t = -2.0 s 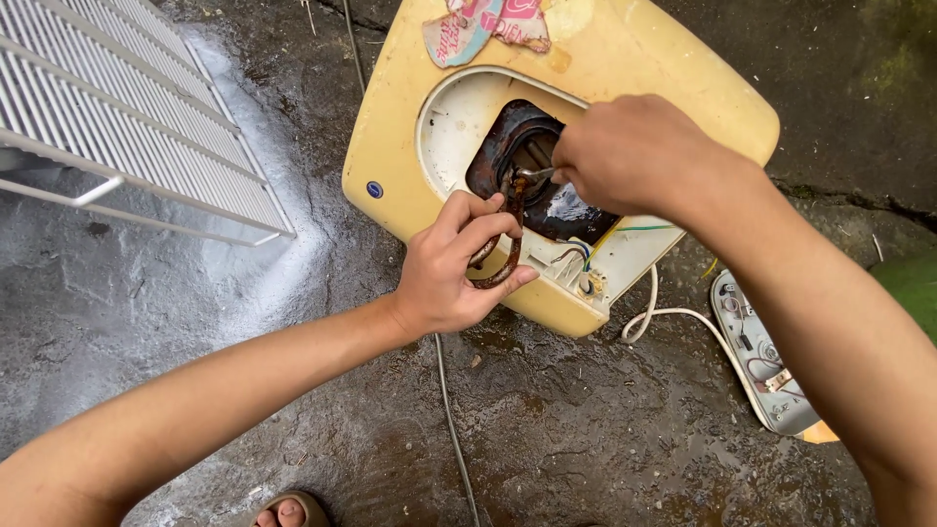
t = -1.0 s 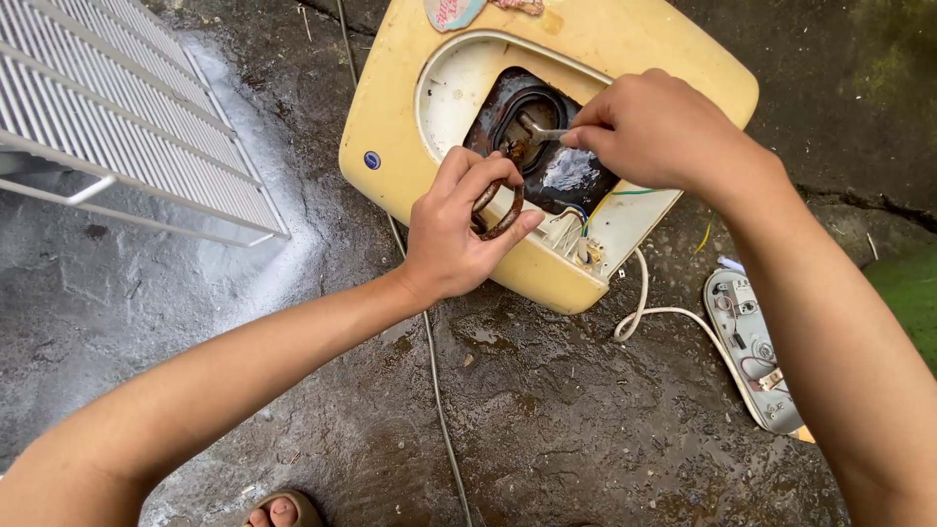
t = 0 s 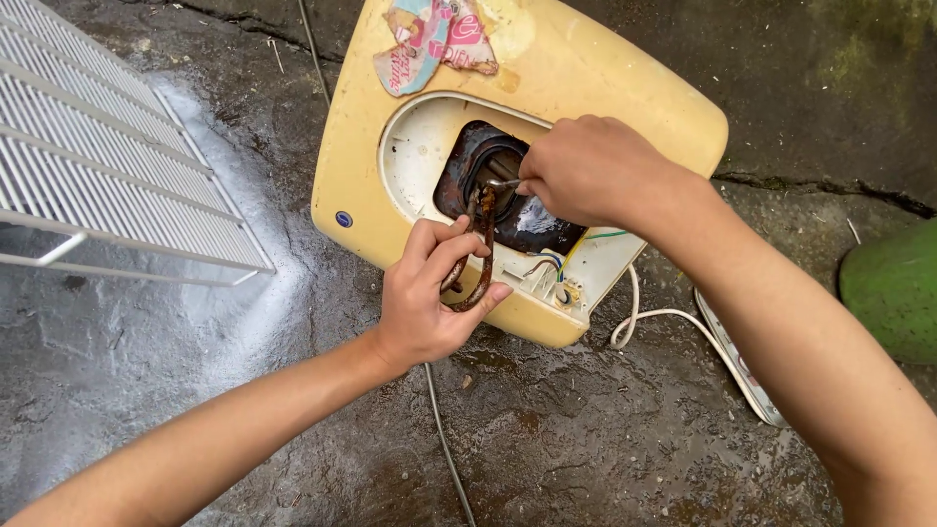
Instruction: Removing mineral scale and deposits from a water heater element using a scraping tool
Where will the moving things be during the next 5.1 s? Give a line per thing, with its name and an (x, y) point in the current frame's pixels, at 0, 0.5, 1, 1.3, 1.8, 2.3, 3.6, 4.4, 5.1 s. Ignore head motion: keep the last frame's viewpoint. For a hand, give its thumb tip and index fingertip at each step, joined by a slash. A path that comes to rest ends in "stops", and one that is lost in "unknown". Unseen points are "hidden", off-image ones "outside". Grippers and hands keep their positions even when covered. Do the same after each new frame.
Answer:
rusty coiled heating element: (473, 256) (474, 255) (476, 257) (476, 258) (477, 258) (477, 261) (475, 254) (458, 251) (451, 236)
small steel open-end wrench: (517, 183) (519, 186) (524, 191) (523, 207) (523, 211) (521, 211) (514, 206) (535, 188) (532, 204)
left hand: (509, 282)/(486, 250) (511, 284)/(488, 252) (514, 280)/(489, 250) (514, 282)/(491, 251) (514, 278)/(490, 248) (514, 278)/(492, 250) (512, 276)/(488, 247) (495, 265)/(472, 233) (477, 247)/(461, 219)
right hand: (537, 188)/(545, 195) (537, 191)/(550, 202) (549, 199)/(559, 208) (537, 228)/(534, 217) (540, 233)/(536, 224) (541, 235)/(538, 231) (530, 229)/(526, 221) (542, 211)/(537, 191) (548, 217)/(532, 218)

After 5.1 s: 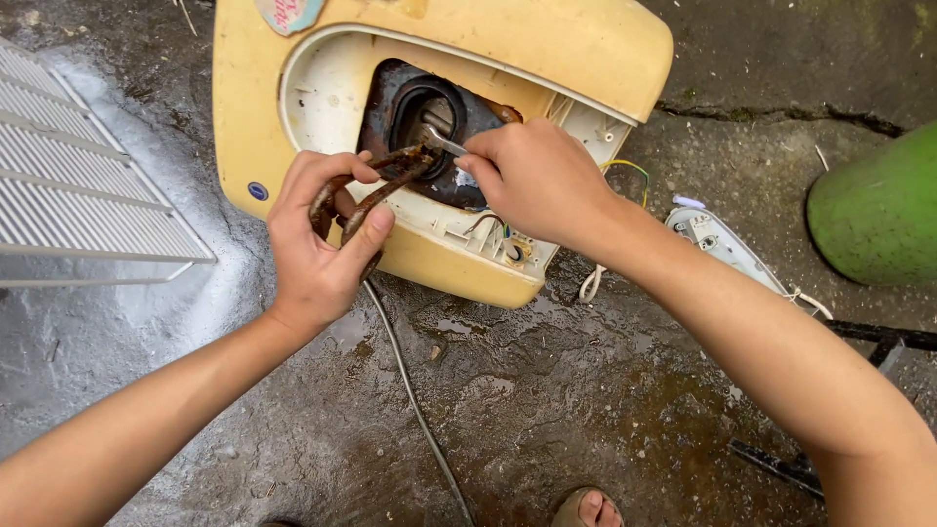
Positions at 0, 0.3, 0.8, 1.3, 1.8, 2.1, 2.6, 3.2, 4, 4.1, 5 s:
rusty coiled heating element: (362, 195) (348, 187) (351, 177) (354, 193) (353, 192) (351, 195) (350, 198) (347, 204) (350, 217) (349, 218) (357, 210)
small steel open-end wrench: (458, 151) (469, 140) (471, 141) (460, 129) (455, 144) (453, 160) (453, 158) (453, 175) (432, 175) (434, 173) (431, 127)
left hand: (392, 204)/(373, 175) (359, 183)/(345, 157) (360, 163)/(346, 134) (362, 192)/(348, 159) (360, 195)/(348, 166) (367, 197)/(356, 174) (362, 200)/(352, 177) (363, 207)/(353, 182) (374, 220)/(362, 198) (373, 219)/(362, 198) (385, 215)/(368, 189)
right hand: (475, 163)/(462, 167) (483, 149)/(483, 154) (485, 149)/(483, 156) (476, 139)/(478, 144) (477, 162)/(463, 164) (472, 181)/(460, 182) (476, 180)/(464, 184) (479, 194)/(463, 186) (467, 192)/(442, 175) (466, 188)/(452, 176) (461, 160)/(448, 131)

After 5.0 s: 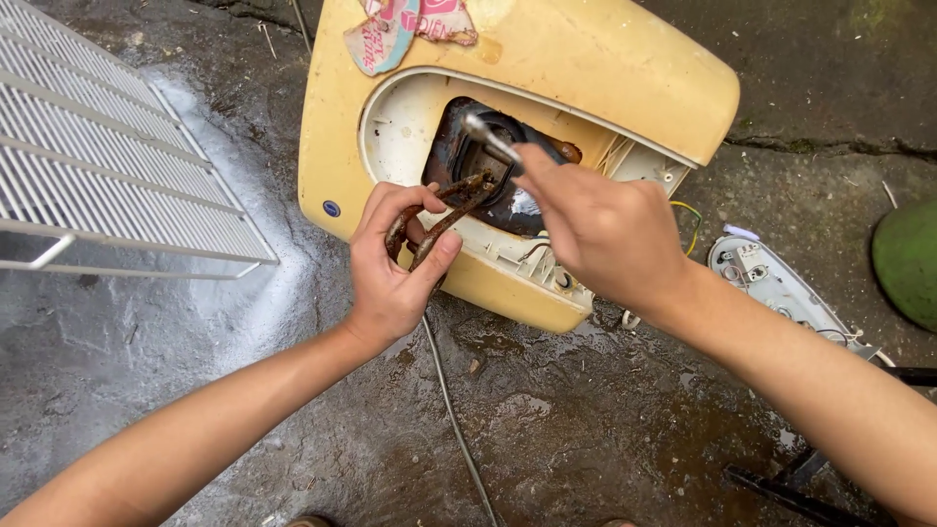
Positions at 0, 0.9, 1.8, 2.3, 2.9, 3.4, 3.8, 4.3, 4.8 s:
rusty coiled heating element: (432, 224) (432, 227) (439, 235) (443, 238) (445, 250) (460, 259) (459, 268) (465, 275) (461, 279)
small steel open-end wrench: (505, 151) (499, 185) (504, 194) (517, 183) (508, 198) (541, 177) (545, 151) (528, 155) (529, 195)
left hand: (458, 230)/(442, 205) (463, 234)/(445, 210) (469, 244)/(450, 217) (477, 257)/(454, 228) (482, 281)/(457, 252) (491, 286)/(472, 256) (482, 286)/(477, 258) (484, 308)/(489, 273) (478, 320)/(484, 285)
right hand: (531, 183)/(520, 155) (534, 208)/(505, 184) (517, 222)/(515, 212) (534, 211)/(518, 201) (523, 230)/(520, 223) (556, 196)/(559, 182) (558, 179)/(549, 164) (540, 186)/(530, 169) (548, 216)/(544, 205)

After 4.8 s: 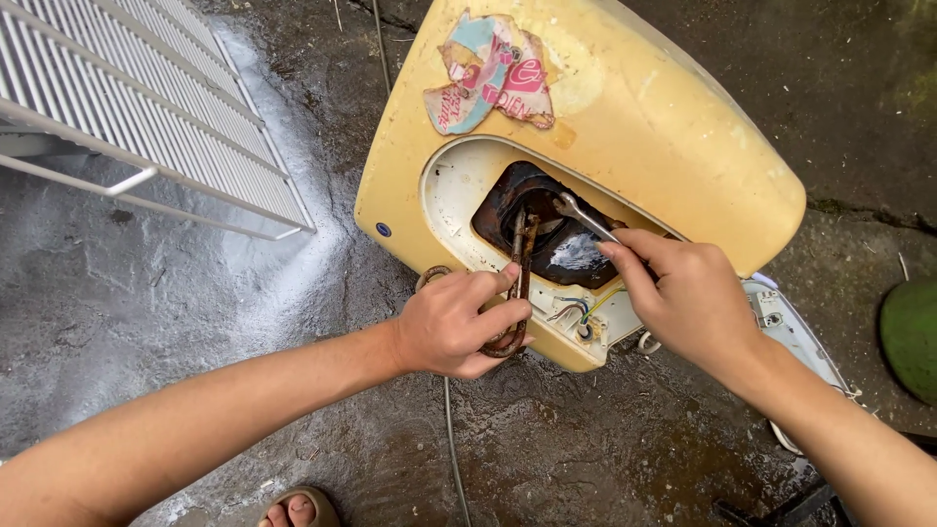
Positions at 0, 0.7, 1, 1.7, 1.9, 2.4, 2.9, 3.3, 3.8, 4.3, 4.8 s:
rusty coiled heating element: (508, 296) (511, 292) (539, 252) (540, 254) (537, 251) (535, 255) (535, 254) (535, 259) (531, 270) (529, 266) (531, 262)
small steel open-end wrench: (596, 228) (604, 225) (623, 203) (646, 158) (624, 170) (604, 207) (585, 213) (665, 127) (651, 145) (627, 153) (606, 180)
left hand: (517, 339)/(531, 307) (521, 327)/(538, 299) (559, 276)/(567, 241) (557, 279)/(561, 251) (556, 274)/(557, 245) (555, 281)/(556, 252) (558, 275)/(557, 248) (558, 283)/(555, 254) (555, 290)/(554, 260) (555, 294)/(553, 264) (555, 283)/(554, 256)
right hand: (613, 253)/(608, 240) (628, 247)/(624, 233) (645, 221)/(641, 214) (646, 193)/(636, 173) (629, 205)/(623, 185) (611, 239)/(606, 224) (598, 238)/(591, 226) (650, 165)/(641, 142) (650, 181)/(638, 159) (631, 189)/(625, 171) (613, 216)/(602, 202)

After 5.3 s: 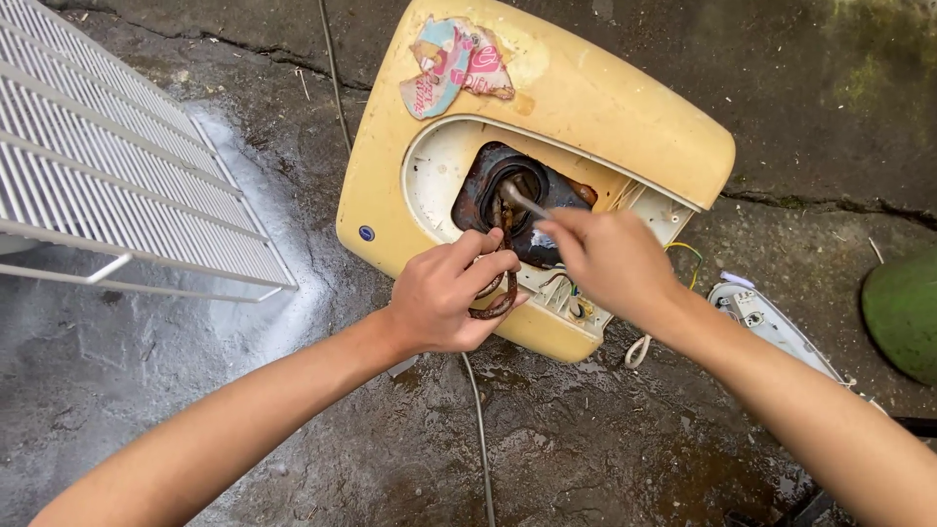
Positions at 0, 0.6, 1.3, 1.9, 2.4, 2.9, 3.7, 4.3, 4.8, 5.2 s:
rusty coiled heating element: (498, 269) (495, 274) (494, 274) (470, 261) (469, 237) (472, 247) (467, 251) (468, 251) (481, 248) (479, 248)
small steel open-end wrench: (537, 209) (586, 163) (557, 209) (609, 250) (622, 242) (572, 240) (551, 243) (535, 239) (550, 213) (536, 208)
left hand: (521, 292)/(516, 265) (517, 296)/(515, 270) (515, 298)/(513, 273) (495, 277)/(488, 248) (486, 241)/(474, 219) (489, 254)/(477, 232) (494, 257)/(482, 234) (498, 258)/(484, 234) (510, 260)/(492, 230) (506, 261)/(490, 228)
right hand: (549, 231)/(541, 225) (590, 188)/(572, 189) (574, 224)/(559, 227) (618, 262)/(605, 259) (631, 256)/(615, 250) (591, 256)/(567, 261) (571, 262)/(550, 259) (552, 260)/(541, 261) (572, 226)/(571, 247) (553, 224)/(554, 238)

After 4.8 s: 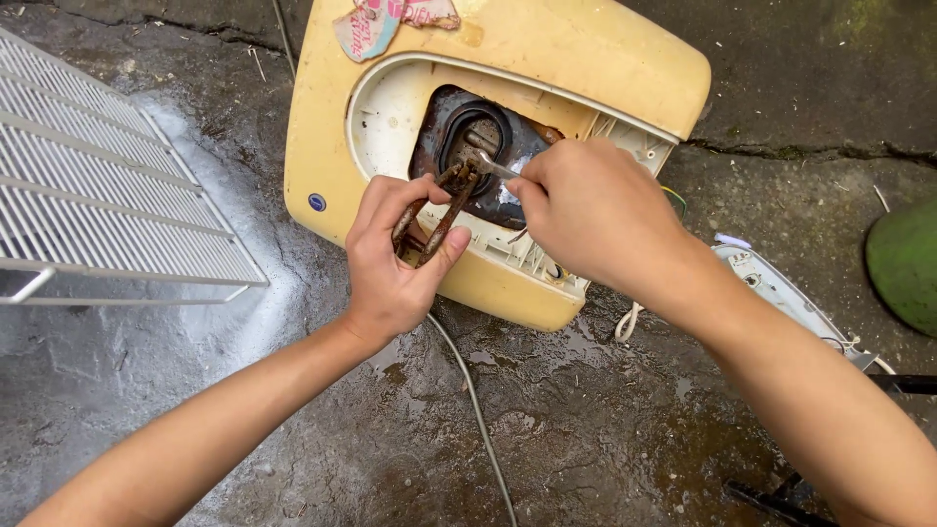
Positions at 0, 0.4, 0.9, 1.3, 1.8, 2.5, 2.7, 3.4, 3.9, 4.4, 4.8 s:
small steel open-end wrench: (507, 174) (492, 170) (500, 171) (483, 183) (473, 148) (555, 112) (518, 158) (522, 148) (528, 151) (557, 188) (569, 246)
left hand: (465, 229)/(444, 198) (462, 230)/(442, 196) (463, 228)/(440, 195) (462, 224)/(440, 194) (461, 226)/(437, 194) (467, 226)/(443, 194) (466, 221)/(445, 191) (467, 221)/(444, 194) (464, 223)/(443, 192) (468, 221)/(445, 193) (485, 230)/(460, 202)
right hand: (530, 186)/(533, 210) (511, 186)/(516, 202) (517, 183)/(512, 203) (503, 203)/(504, 224) (508, 173)/(502, 203) (557, 135)/(535, 130) (521, 185)/(515, 173) (535, 182)/(527, 158) (540, 179)/(536, 165) (561, 206)/(549, 200) (573, 264)/(557, 256)

